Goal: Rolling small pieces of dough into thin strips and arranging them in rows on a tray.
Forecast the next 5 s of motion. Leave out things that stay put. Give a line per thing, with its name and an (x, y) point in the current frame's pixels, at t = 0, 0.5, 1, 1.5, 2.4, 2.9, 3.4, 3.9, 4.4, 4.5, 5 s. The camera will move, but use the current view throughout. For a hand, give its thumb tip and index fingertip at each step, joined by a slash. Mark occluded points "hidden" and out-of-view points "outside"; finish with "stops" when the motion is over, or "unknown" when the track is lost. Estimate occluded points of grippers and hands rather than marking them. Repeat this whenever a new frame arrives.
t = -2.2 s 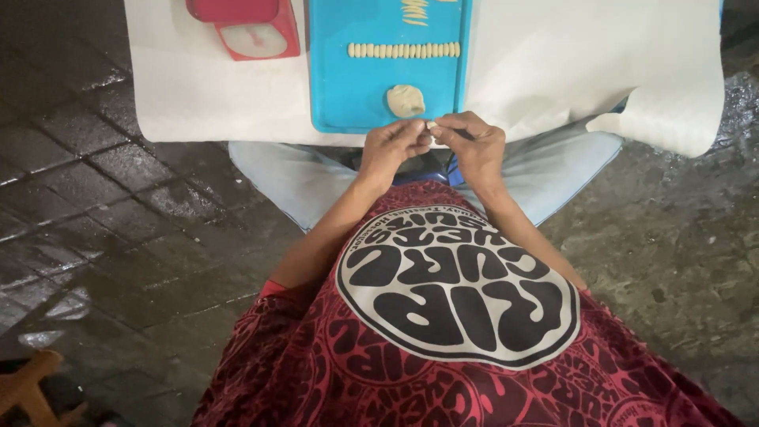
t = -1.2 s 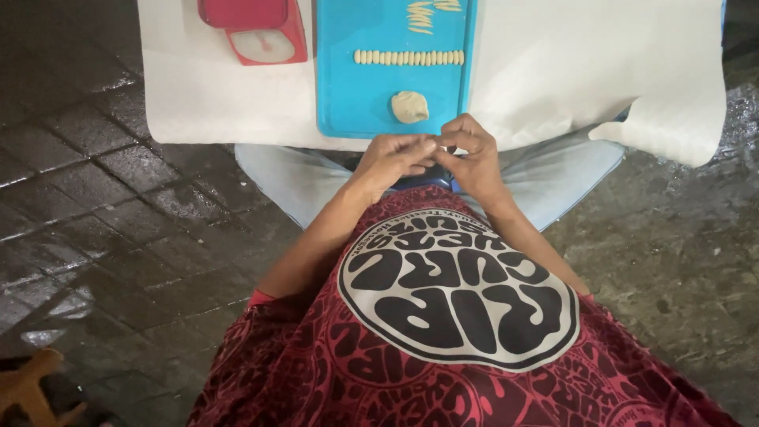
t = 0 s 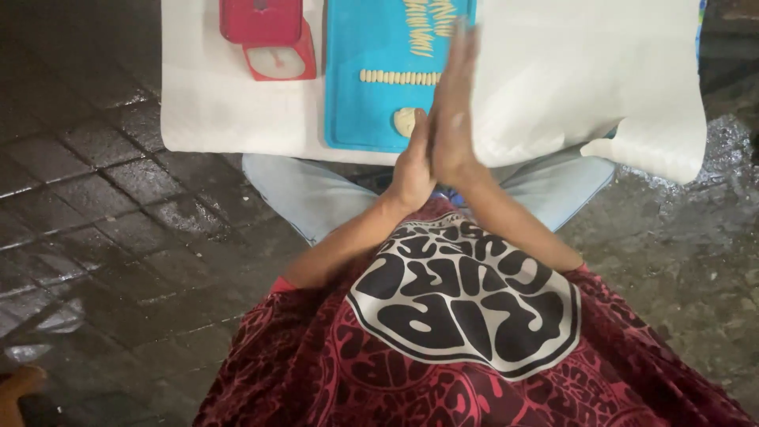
small dough piece: hidden hidden (403, 133) (411, 125) (352, 72) stops
small dough piece: hidden hidden hidden hidden hidden hidden hidden (425, 134) (425, 132) (423, 134) (282, 31)
left hand: (419, 117)/(456, 103) (403, 101)/(445, 94) (378, 96)/(426, 90) (398, 121)/(401, 110) (351, 78)/(351, 70) (372, 109)/(367, 81) (414, 134)/(418, 110) (410, 135)/(416, 109) (427, 139)/(425, 124) (421, 137)/(420, 124) (284, 44)/(281, 34)
right hand: (452, 110)/(458, 35) (434, 96)/(448, 39) (404, 146)/(404, 129) (414, 142)/(420, 119) (426, 151)/(429, 137) (428, 144)/(431, 123) (427, 124)/(427, 120) (430, 131)/(434, 125) (428, 131)/(430, 130) (427, 133)/(428, 130) (431, 138)/(430, 130)

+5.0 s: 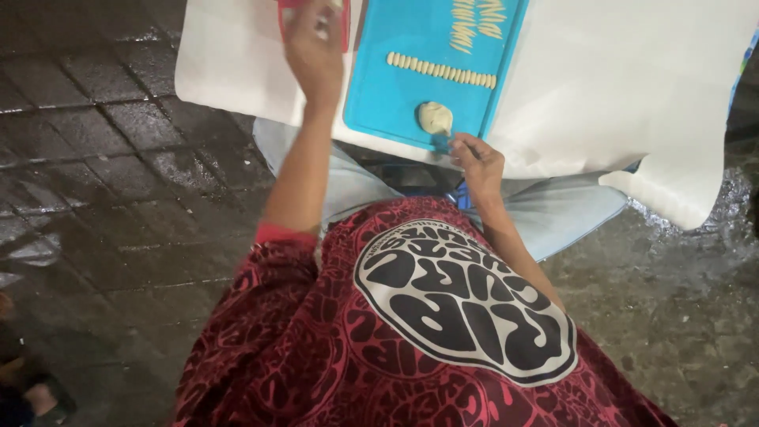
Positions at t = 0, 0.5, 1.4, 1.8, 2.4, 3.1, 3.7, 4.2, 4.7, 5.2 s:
small dough piece: (336, 4) (381, 63) (449, 152) (448, 159) (454, 162) hidden hidden hidden hidden hidden
left hand: (334, 17)/(335, 6) outside (446, 146)/(443, 152) (451, 146)/(451, 141) (455, 148)/(453, 148) (458, 150)/(458, 154) (458, 122)/(475, 104) (471, 140)/(488, 101) (445, 124)/(468, 153) (502, 132)/(514, 70)
right hand: (457, 144)/(456, 136) (458, 148)/(458, 139) (449, 159)/(454, 146) (450, 155)/(453, 152) (452, 150)/(461, 148) (441, 156)/(447, 140) (462, 166)/(462, 105) (493, 120)/(517, 49) (475, 164)/(490, 81) (483, 125)/(542, 65)

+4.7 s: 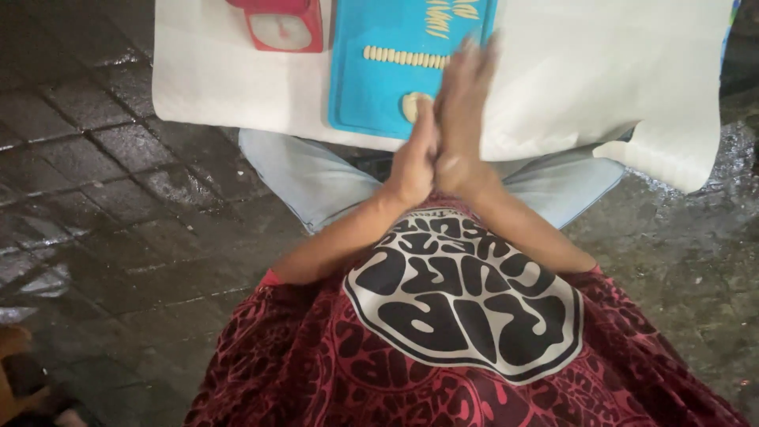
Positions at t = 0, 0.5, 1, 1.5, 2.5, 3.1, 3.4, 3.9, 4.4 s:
small dough piece: hidden hidden hidden (412, 125) (425, 109) (358, 42) stops
left hand: (420, 110)/(449, 136) (474, 112)/(475, 45) (438, 113)/(461, 98) (389, 74)/(441, 68) (433, 126)/(431, 96) (352, 45)/(350, 39) (349, 42)/(352, 42) (351, 43)/(352, 46) (415, 123)/(431, 89)
right hand: (448, 149)/(451, 60) (451, 108)/(499, 36) (487, 114)/(491, 29) (476, 74)/(469, 29) (430, 111)/(424, 114) (447, 122)/(442, 123) (445, 122)/(441, 119) (447, 122)/(446, 113) (432, 119)/(442, 101)

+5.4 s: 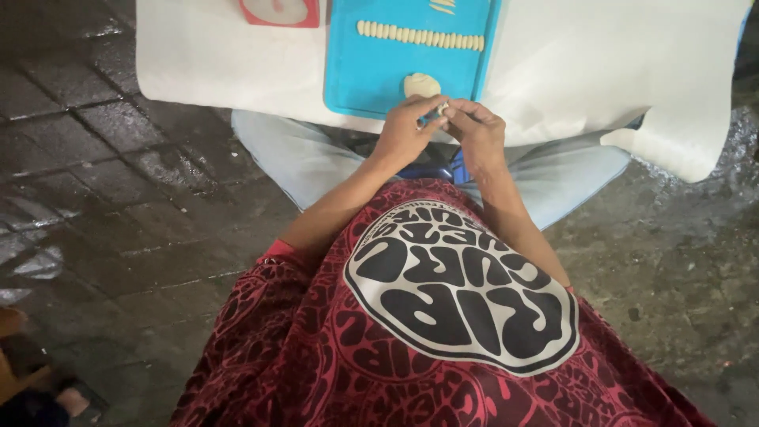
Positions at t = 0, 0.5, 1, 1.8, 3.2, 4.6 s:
small dough piece: (442, 108) hidden hidden (437, 125) hidden hidden
right hand: (447, 111)/(450, 104) (464, 118)/(457, 112) (464, 118)/(456, 115) (440, 127)/(442, 124) (433, 138)/(443, 117) (431, 135)/(441, 117)

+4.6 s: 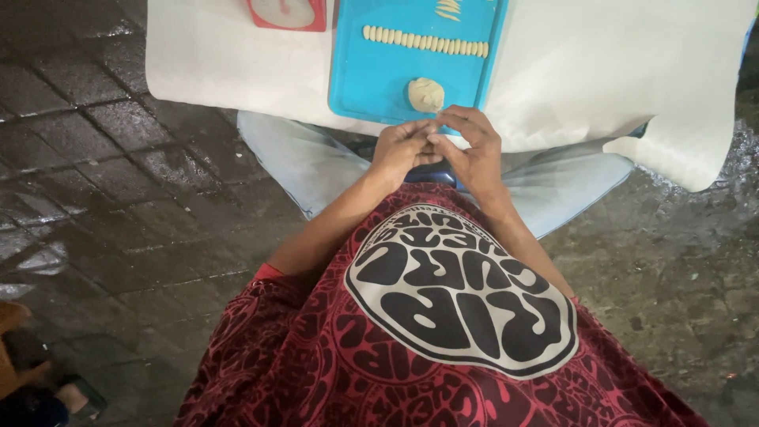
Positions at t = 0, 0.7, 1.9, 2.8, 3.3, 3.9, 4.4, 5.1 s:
small dough piece: hidden hidden (405, 137) (411, 110) (353, 26) (355, 25) (352, 31) (352, 31)
left hand: (431, 132)/(434, 126) (433, 101)/(468, 94) (390, 86)/(436, 92) (414, 106)/(416, 97) (349, 29)/(348, 11) (346, 27)/(350, 17) (350, 51)/(350, 13) (420, 124)/(431, 89)
right hand: (427, 135)/(437, 117) (439, 92)/(460, 28) (452, 94)/(452, 47) (426, 122)/(432, 106) (441, 122)/(445, 106) (441, 123)/(444, 110) (442, 122)/(445, 101) (433, 100)/(441, 94)

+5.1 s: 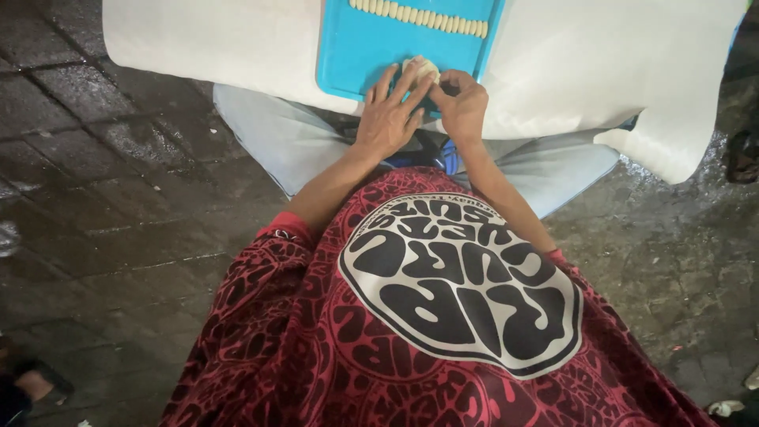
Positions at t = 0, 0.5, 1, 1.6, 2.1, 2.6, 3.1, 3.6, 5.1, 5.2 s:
small dough piece: hidden (442, 96) (425, 117) hidden hidden (423, 109) (412, 137) (429, 140) hidden hidden
left hand: (416, 112)/(429, 75) (418, 109)/(430, 68) (428, 129)/(431, 109) outside outside (417, 124)/(416, 117) (408, 144)/(410, 139) (422, 135)/(420, 147) (434, 130)/(452, 103) (445, 142)/(447, 114)
right hand: (431, 87)/(439, 81) (439, 101)/(442, 98) (428, 121)/(436, 112) (448, 107)/(447, 108) (446, 113)/(441, 110) (433, 119)/(431, 112) (427, 144)/(417, 152) (428, 147)/(422, 144) (445, 146)/(479, 88) (456, 174)/(480, 103)

